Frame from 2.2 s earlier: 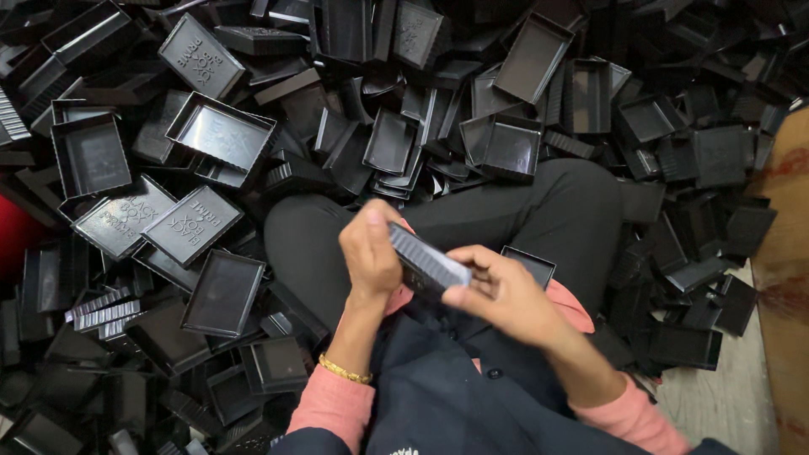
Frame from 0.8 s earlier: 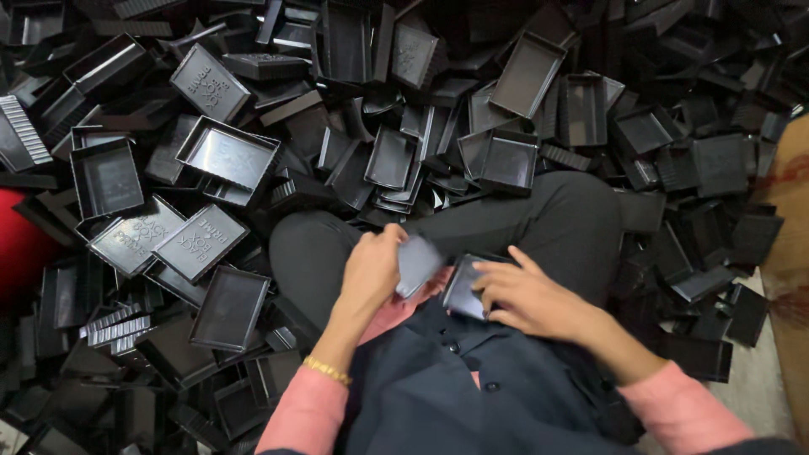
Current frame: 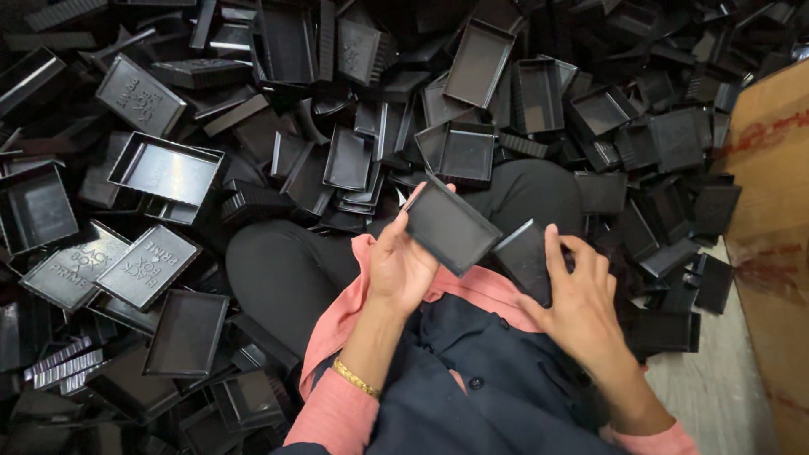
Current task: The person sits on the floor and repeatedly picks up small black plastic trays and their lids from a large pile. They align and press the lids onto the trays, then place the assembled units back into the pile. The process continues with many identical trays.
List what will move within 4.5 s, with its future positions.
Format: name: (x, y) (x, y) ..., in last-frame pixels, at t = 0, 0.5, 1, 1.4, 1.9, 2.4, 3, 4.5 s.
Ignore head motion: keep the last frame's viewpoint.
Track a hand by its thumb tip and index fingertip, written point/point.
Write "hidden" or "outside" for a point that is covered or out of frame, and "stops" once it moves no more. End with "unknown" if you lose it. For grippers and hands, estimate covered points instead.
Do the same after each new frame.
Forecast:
black plastic tray: (451, 225) (410, 240) (420, 258) (408, 287) hidden hidden hidden hidden
black plastic lid: (526, 260) (439, 268) (428, 259) (403, 277) hidden hidden hidden hidden
black plastic tray: hidden hidden hidden hidden hidden (407, 206) (399, 248) hidden
black plastic lid: hidden hidden hidden hidden hidden (569, 203) (422, 244) hidden
left hand: (399, 213)/(426, 184) (402, 228)/(413, 197) (390, 222)/(429, 211) (369, 231)/(376, 251) (382, 136)/(381, 134) (392, 203)/(381, 184) (365, 208)/(400, 193) (392, 110)/(351, 50)
right hand: (521, 293)/(556, 225) (442, 302)/(460, 235) (437, 294)/(442, 241) (424, 306)/(433, 282) (449, 162)/(444, 102) (566, 249)/(586, 201) (429, 303)/(439, 239) (417, 177)/(432, 136)

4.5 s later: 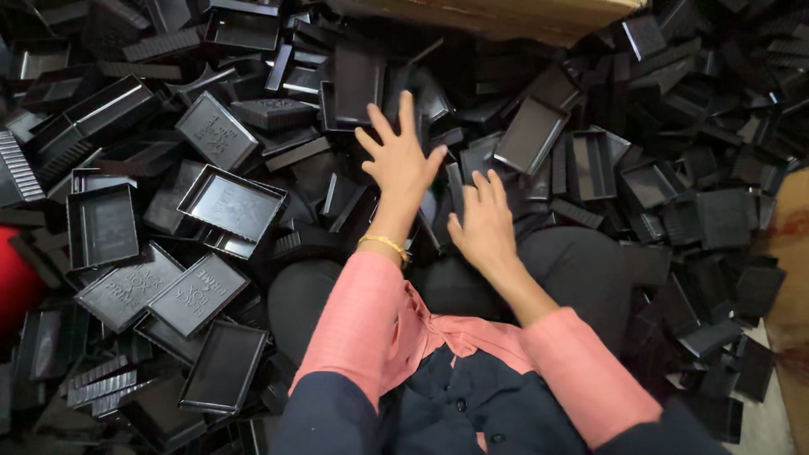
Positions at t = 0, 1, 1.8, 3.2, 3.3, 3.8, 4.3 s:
black plastic tray: hidden (446, 286) (430, 309) hidden hidden hidden hidden
black plastic lid: hidden (490, 268) (434, 299) hidden hidden hidden hidden
black plastic tray: hidden hidden hidden (425, 291) (433, 285) (433, 307) (488, 148)
black plastic lid: hidden hidden hidden (460, 293) (449, 283) (438, 299) (490, 141)
left hand: (433, 153)/(403, 96) (403, 242)/(441, 227) (378, 248)/(399, 269) (387, 249)/(423, 233) (395, 250)/(430, 231) (380, 249)/(414, 274) (430, 208)/(424, 193)
right hand: (451, 218)/(470, 181) (492, 321)/(514, 266) (450, 331)/(463, 308) (446, 332)/(462, 268) (438, 323)/(462, 263) (449, 335)/(445, 299) (500, 151)/(518, 149)

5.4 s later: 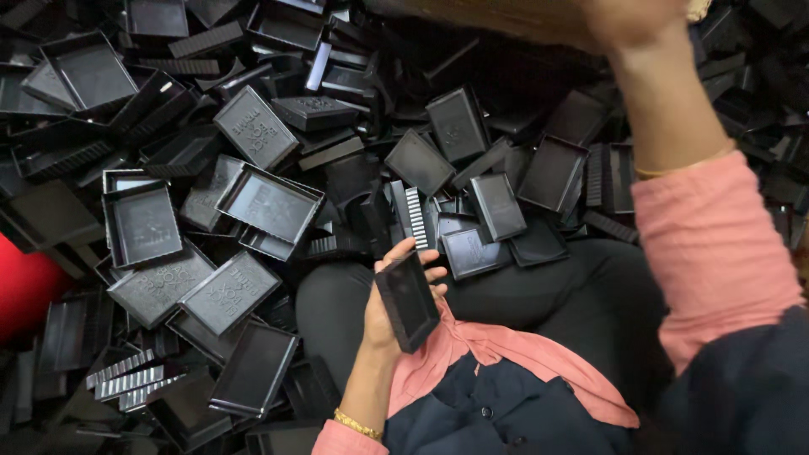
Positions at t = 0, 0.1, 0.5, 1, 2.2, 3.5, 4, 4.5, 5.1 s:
black plastic tray: (407, 301) (407, 303) (408, 332) (373, 325) (470, 348) (482, 356) (495, 366) (468, 358) hidden
black plastic lid: (458, 124) (458, 124) (443, 151) (433, 301) (490, 347) (514, 362) (498, 361) (465, 343) hidden
left hand: (376, 263)/(412, 239) (361, 267)/(410, 240) (366, 294)/(405, 262) (306, 296)/(358, 256) (446, 278)/(485, 278) (451, 284)/(487, 274) (462, 291)/(485, 277) (440, 310)/(426, 315) (464, 331)/(436, 270)

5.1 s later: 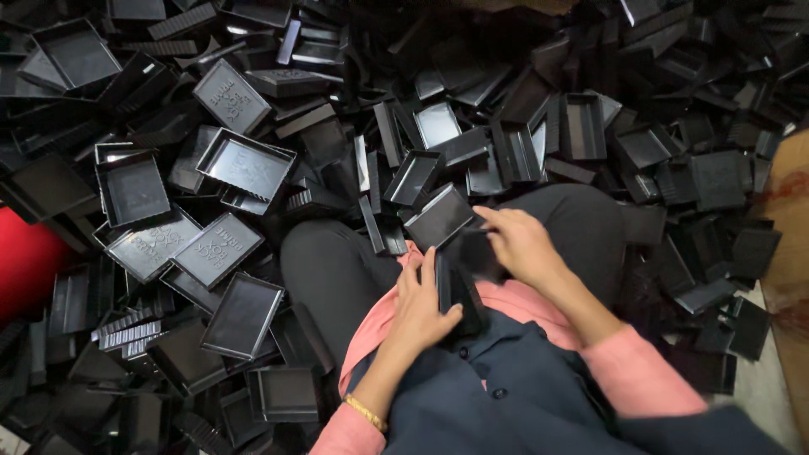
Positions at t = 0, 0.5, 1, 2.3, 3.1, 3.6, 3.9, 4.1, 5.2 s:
black plastic tray: (453, 288) (424, 274) (443, 266) (469, 25) hidden hidden hidden hidden hidden
black plastic lid: (478, 253) (525, 268) (458, 260) (469, 19) hidden hidden hidden hidden hidden
black plastic tray: (470, 313) (470, 313) (470, 313) (452, 298) (431, 280) (434, 271) (447, 310) (439, 296) hidden
black plastic lid: hidden hidden hidden hidden (471, 260) (447, 268) (453, 304) (442, 290) hidden
black plastic tray: (439, 217) (439, 217) (439, 217) (439, 217) (439, 217) (439, 217) (439, 217) (439, 217) (397, 258)
black plastic lid: (413, 178) (413, 178) (413, 178) (413, 178) (413, 178) (413, 178) (413, 178) (413, 178) (423, 249)
left hand: (455, 306)/(425, 249) (392, 235)/(416, 230) (415, 225)/(436, 216) (434, 266)/(420, 252) (416, 267)/(414, 242) (406, 242)/(432, 224) (418, 242)/(427, 254) (403, 241)/(406, 261) (390, 244)/(399, 225)
right hand: (497, 234)/(481, 205) (534, 317)/(529, 266) (462, 308)/(472, 257) (521, 84)/(513, 80) (472, 261)/(466, 237) (436, 291)/(460, 248) (444, 300)/(433, 300) (444, 322)/(457, 306) (439, 271)/(447, 249)

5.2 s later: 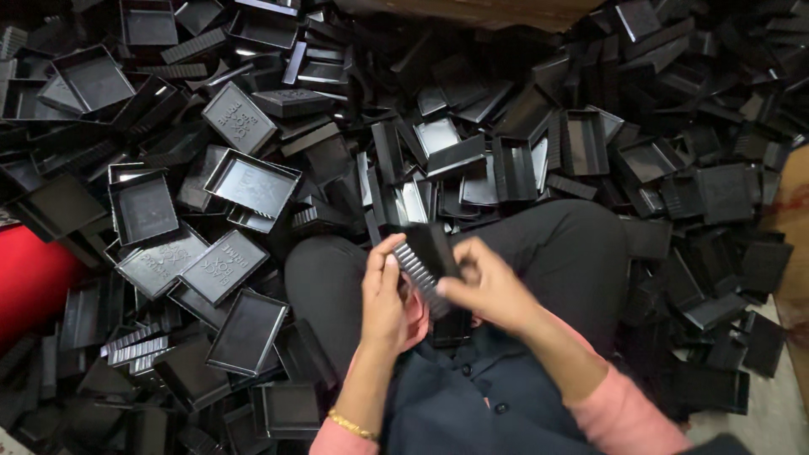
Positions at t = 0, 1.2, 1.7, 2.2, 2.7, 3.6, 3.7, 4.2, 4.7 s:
black plastic tray: (402, 272) (429, 282) (429, 304) hidden hidden hidden hidden hidden hidden
black plastic lid: (427, 263) (441, 278) (433, 297) hidden hidden hidden hidden hidden hidden
black plastic tray: hidden hidden hidden (355, 197) (400, 273) (441, 319) (441, 321) hidden hidden
black plastic lid: hidden hidden hidden hidden (450, 227) (447, 310) (447, 312) hidden hidden
black plastic tray: (451, 325) (451, 325) (451, 325) (451, 325) (451, 325) (461, 319) (461, 319) (465, 317) (421, 309)
black plastic tray: hidden hidden hidden hidden hidden (476, 209) (476, 209) (476, 209) (483, 232)
left hand: (395, 256)/(403, 237) (408, 250)/(436, 239) (378, 247)/(406, 273) (392, 192)/(370, 170) (398, 279)/(391, 230) (406, 256)/(413, 273) (407, 260)/(417, 276) (458, 310)/(446, 273) (410, 299)/(421, 261)
right hand: (444, 283)/(452, 261) (449, 315)/(453, 262) (443, 331)/(462, 310) (433, 131)/(440, 78) (467, 260)/(445, 200) (452, 340)/(461, 326) (455, 341)/(465, 327) (501, 151)/(498, 154) (443, 206)/(443, 199)

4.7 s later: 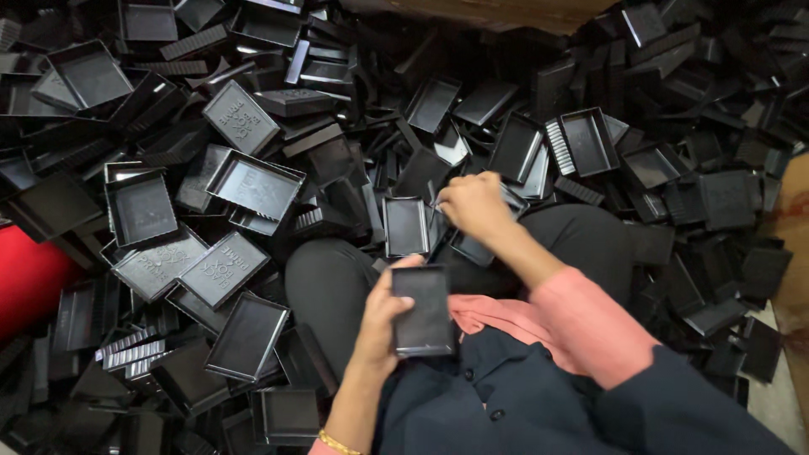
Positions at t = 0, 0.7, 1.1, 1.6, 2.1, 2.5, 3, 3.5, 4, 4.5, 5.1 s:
black plastic tray: (421, 311) (407, 291) (410, 304) (461, 294) (493, 294) (505, 304) (509, 109) hidden hidden hidden hidden
black plastic lid: hidden hidden hidden (635, 239) (502, 293) (510, 296) (509, 100) hidden hidden hidden hidden
black plastic tray: (483, 234) (466, 233) (466, 233) (466, 233) (466, 233) (466, 233) (466, 233) (482, 248) (467, 268) (430, 278) (433, 281)
black plastic lid: hidden hidden hidden hidden hidden hidden hidden hidden (569, 279) (505, 280) (505, 280)
left hand: (410, 301)/(421, 262) (367, 264)/(401, 243) (358, 264)/(399, 256) (425, 240)/(472, 239) (478, 247)/(508, 239) (489, 250)/(472, 263) (449, 246)/(449, 243) (493, 263)/(485, 248) (424, 245)/(453, 231) (391, 245)/(423, 229) (394, 244)/(424, 233)
right hand: (442, 207)/(443, 200) outside (666, 290)/(673, 281) (625, 265)/(660, 222) (502, 342)/(520, 285) (522, 340)/(519, 310) (524, 163)/(514, 148) (600, 282)/(613, 249) (567, 307)/(594, 277) (505, 200)/(507, 192) (480, 213)/(480, 192)

